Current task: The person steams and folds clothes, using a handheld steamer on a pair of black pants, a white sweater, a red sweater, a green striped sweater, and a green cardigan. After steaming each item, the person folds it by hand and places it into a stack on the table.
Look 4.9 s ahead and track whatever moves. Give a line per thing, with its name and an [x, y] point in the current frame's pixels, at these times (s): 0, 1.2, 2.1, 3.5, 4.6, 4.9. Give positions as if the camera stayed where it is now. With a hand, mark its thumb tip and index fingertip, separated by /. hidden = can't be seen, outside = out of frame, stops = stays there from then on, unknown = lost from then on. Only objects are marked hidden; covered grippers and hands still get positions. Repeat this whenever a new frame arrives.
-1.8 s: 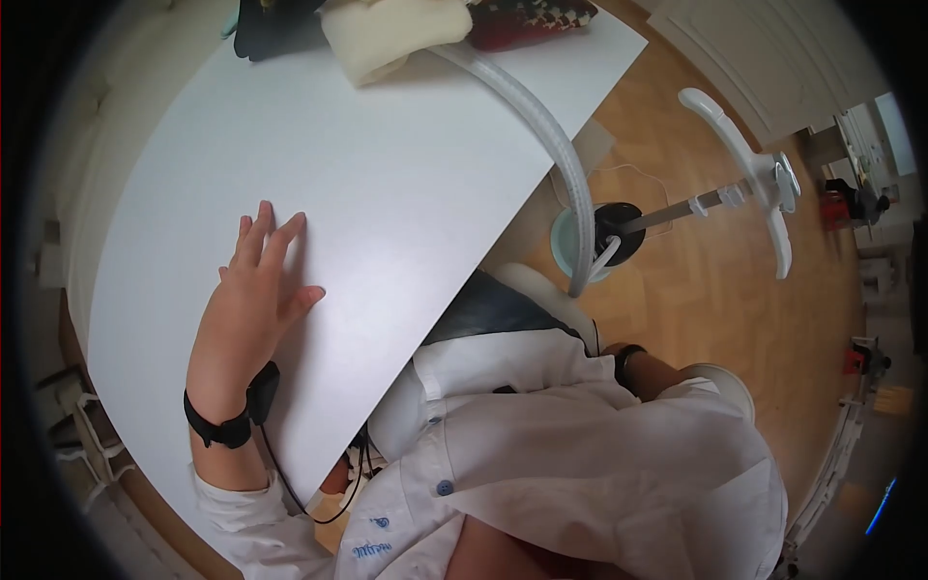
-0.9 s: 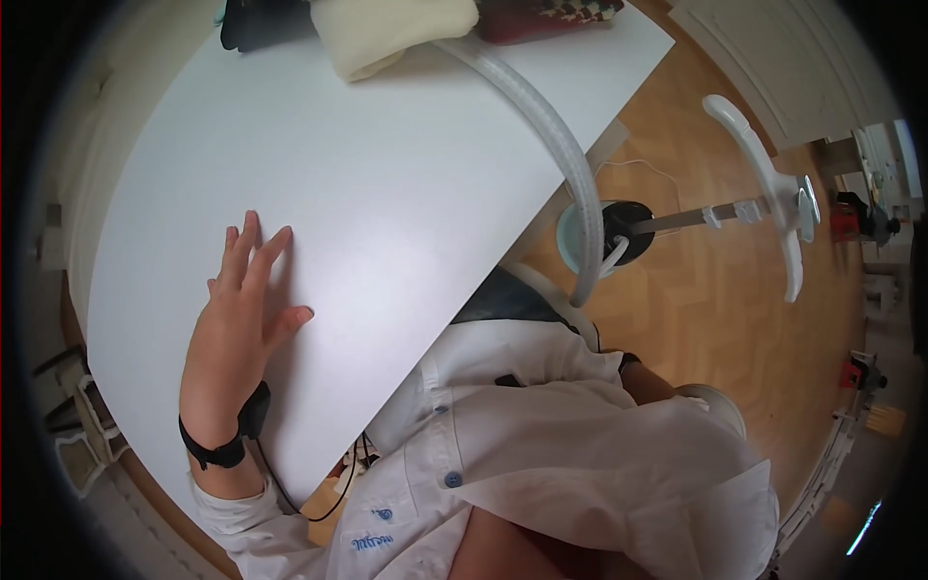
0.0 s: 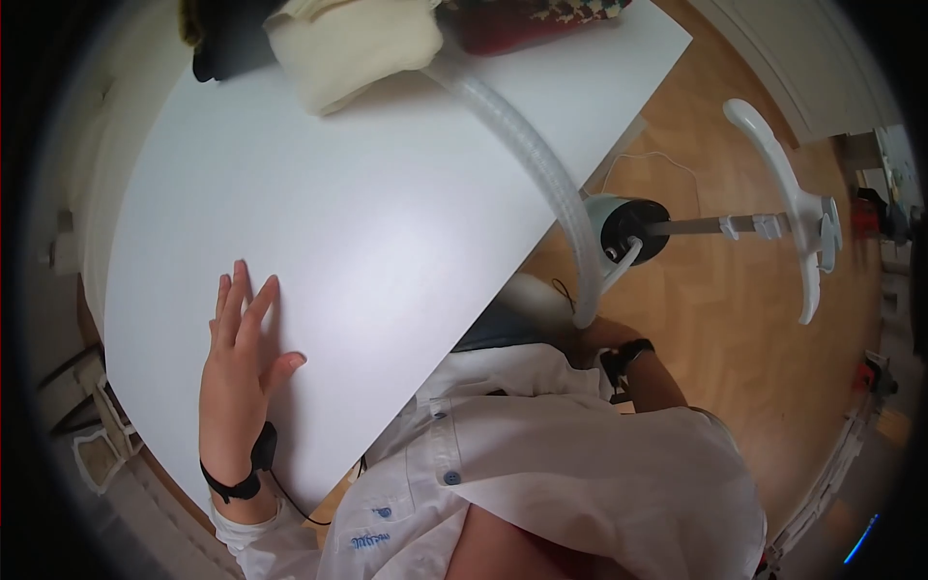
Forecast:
left hand: [296, 358]/[270, 283] [316, 466]/[290, 436] [499, 470]/[506, 467] [342, 536]/[352, 536] [200, 367]/[176, 326] [200, 363]/[176, 327]
right hand: [575, 343]/[573, 330] [589, 343]/[594, 344] [557, 308]/[562, 293] [618, 348]/[623, 333] unknown

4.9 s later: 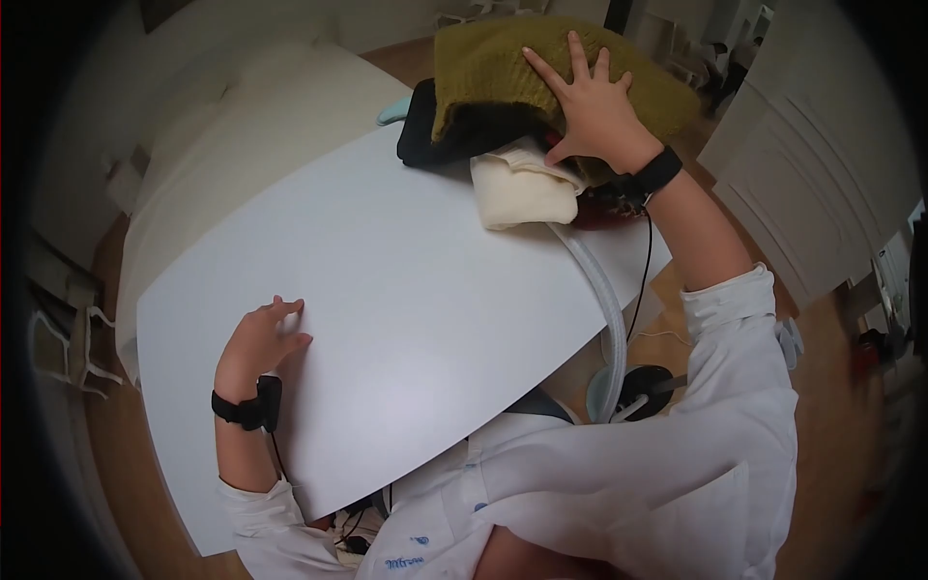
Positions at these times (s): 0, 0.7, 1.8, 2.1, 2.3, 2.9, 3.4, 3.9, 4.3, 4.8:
olive green knit cardigan: [558, 80] [557, 71] [561, 103] [561, 104] [561, 104] [513, 96] [243, 264] [269, 282] [282, 279] [335, 305]
left hand: [304, 341]/[295, 304] [301, 337]/[294, 304] [350, 320]/[338, 260] [448, 244]/[436, 164] [488, 185]/[487, 93] [488, 106]/[456, 15] [219, 265]/[197, 213] [247, 292]/[231, 250] [258, 292]/[232, 258] [320, 322]/[302, 293]
right hand: [556, 146]/[523, 52] [576, 116]/[560, 73] [648, 89]/[671, 62] [663, 104]/[663, 88] [653, 118]/[689, 85] [571, 95]/[579, 40] [616, 120]/[635, 62] [577, 179]/[579, 128] [485, 355]/[455, 309] [342, 309]/[290, 241]

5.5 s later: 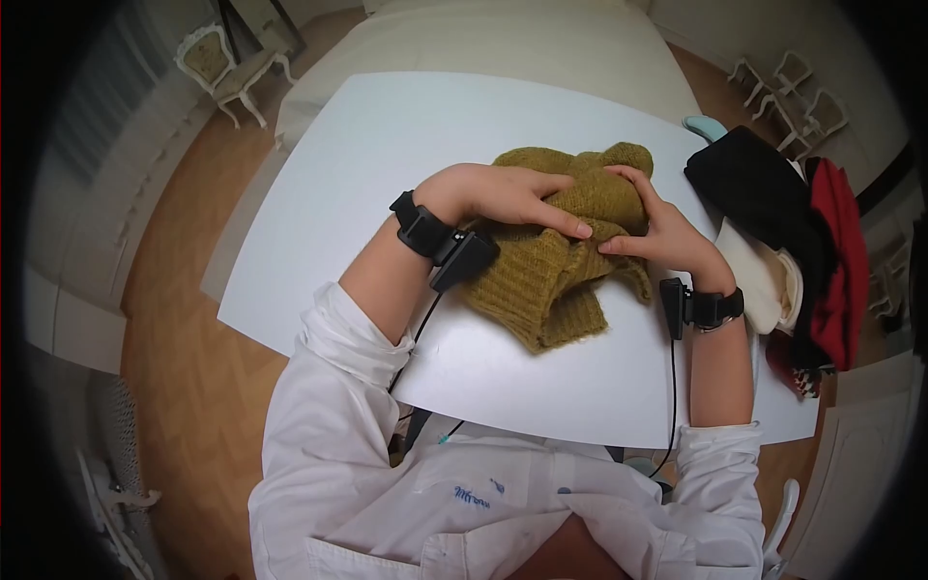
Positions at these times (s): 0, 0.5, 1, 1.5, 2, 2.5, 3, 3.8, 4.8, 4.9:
olive green knit cardigan: [558, 244] [570, 228] [592, 147] [659, 239] [653, 275] stops
left hand: [583, 236]/[573, 206] [574, 199]/[581, 160] [592, 41]/[577, 15] [613, 132]/[609, 108] [626, 234]/[635, 214] [431, 173]/[437, 207] [499, 439]/[474, 441] [467, 454]/[479, 426] [487, 441]/[497, 409] [488, 443]/[498, 411]
right hand: [603, 252]/[608, 172] [628, 216]/[641, 153] [625, 195]/[630, 148] [744, 177]/[745, 149] [743, 346]/[763, 290] [799, 399]/[799, 396] [753, 424]/[759, 412] [747, 418]/[748, 404] stops

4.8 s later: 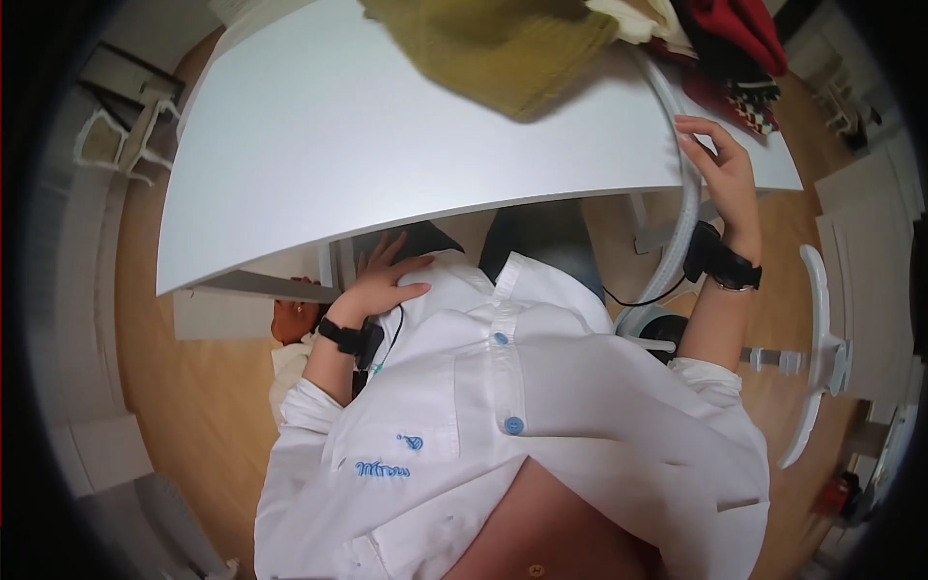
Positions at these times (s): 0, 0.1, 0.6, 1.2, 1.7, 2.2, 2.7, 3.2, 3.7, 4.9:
olive green knit cardigan: [496, 46] [496, 46] [496, 46] [496, 46] [496, 46] [496, 46] [486, 23] [406, 15] outside [409, 109]
left hand: [428, 290]/[429, 258] [430, 293]/[431, 259] [440, 296]/[446, 259] [426, 295]/[427, 261] [411, 322]/[428, 288] [277, 76]/[281, 78] [464, 15]/outside outside outside [265, 82]/[253, 68]
right hand: [683, 140]/[679, 127] [682, 138]/[677, 127] [673, 139]/[672, 128] [672, 150]/[667, 135] [706, 164]/[700, 154] [767, 163]/[768, 150] outside outside unknown

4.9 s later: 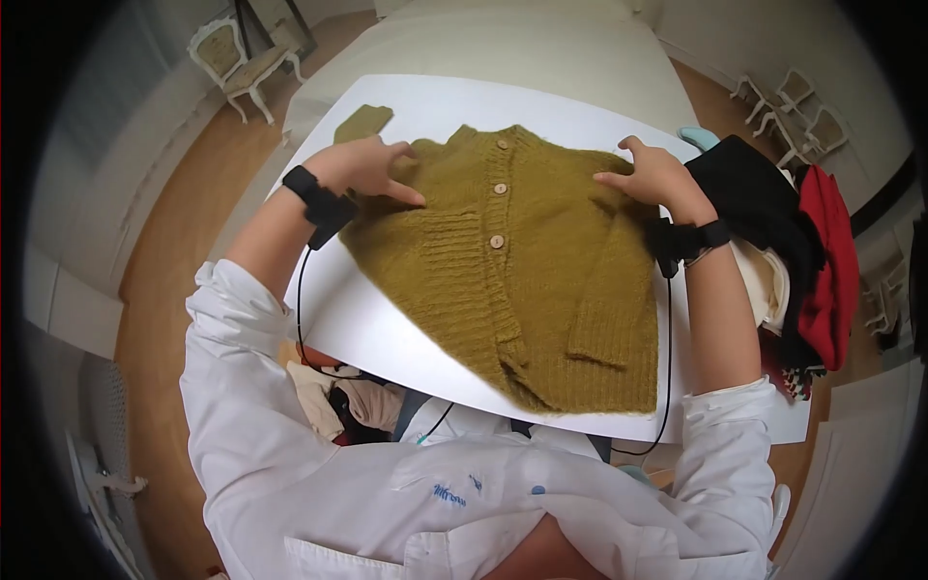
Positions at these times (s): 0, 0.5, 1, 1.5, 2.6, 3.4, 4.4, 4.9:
olive green knit cardigan: [522, 261] [531, 283] [586, 157] [542, 233] stops
left hand: [417, 201]/[406, 160] [422, 211]/[436, 180] [461, 124]/[463, 96] [448, 253]/[465, 222] [546, 240]/[562, 203] stops
right hand: [610, 176]/[628, 149] [575, 250]/[559, 217] [708, 144]/[698, 91] [685, 275]/[688, 257] [675, 324]/[673, 280] [831, 216]/[840, 208] [775, 239]/[795, 210] [774, 237]/[795, 209]

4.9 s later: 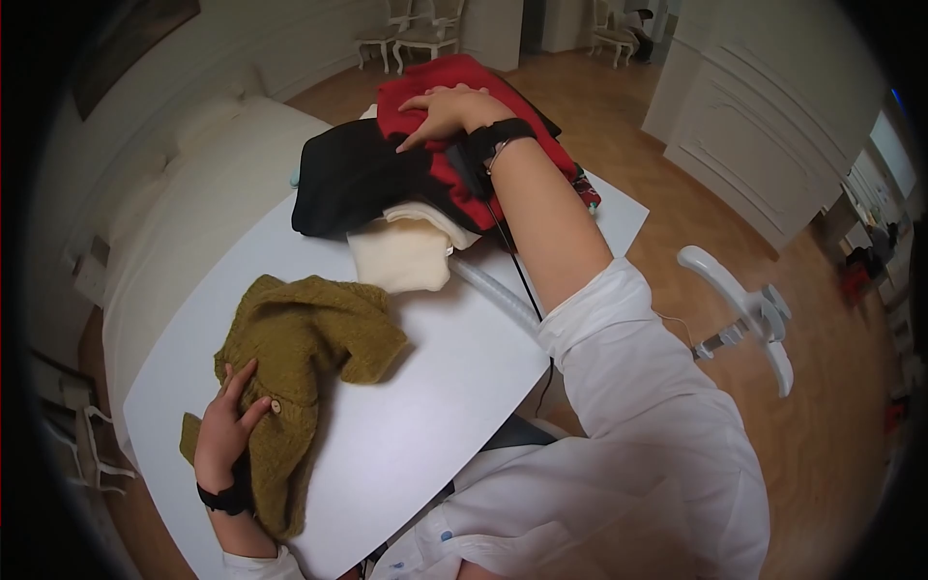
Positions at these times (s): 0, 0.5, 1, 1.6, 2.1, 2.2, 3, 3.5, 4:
olive green knit cardigan: [294, 370] [294, 370] [292, 384] [269, 382] [294, 370] stops
left hand: [268, 407]/[252, 364] [233, 422]/[224, 383] [230, 416]/[211, 398] [196, 408]/[182, 377] [265, 428]/[246, 380] [265, 428]/[245, 380] [265, 426]/[249, 377] stops
right hand: [401, 156]/[403, 108] [403, 149]/[403, 102] [280, 344]/[268, 300] [398, 410]/[340, 385] [564, 383]/[555, 380] [558, 447]/[550, 448] [577, 482]/[579, 488] stops

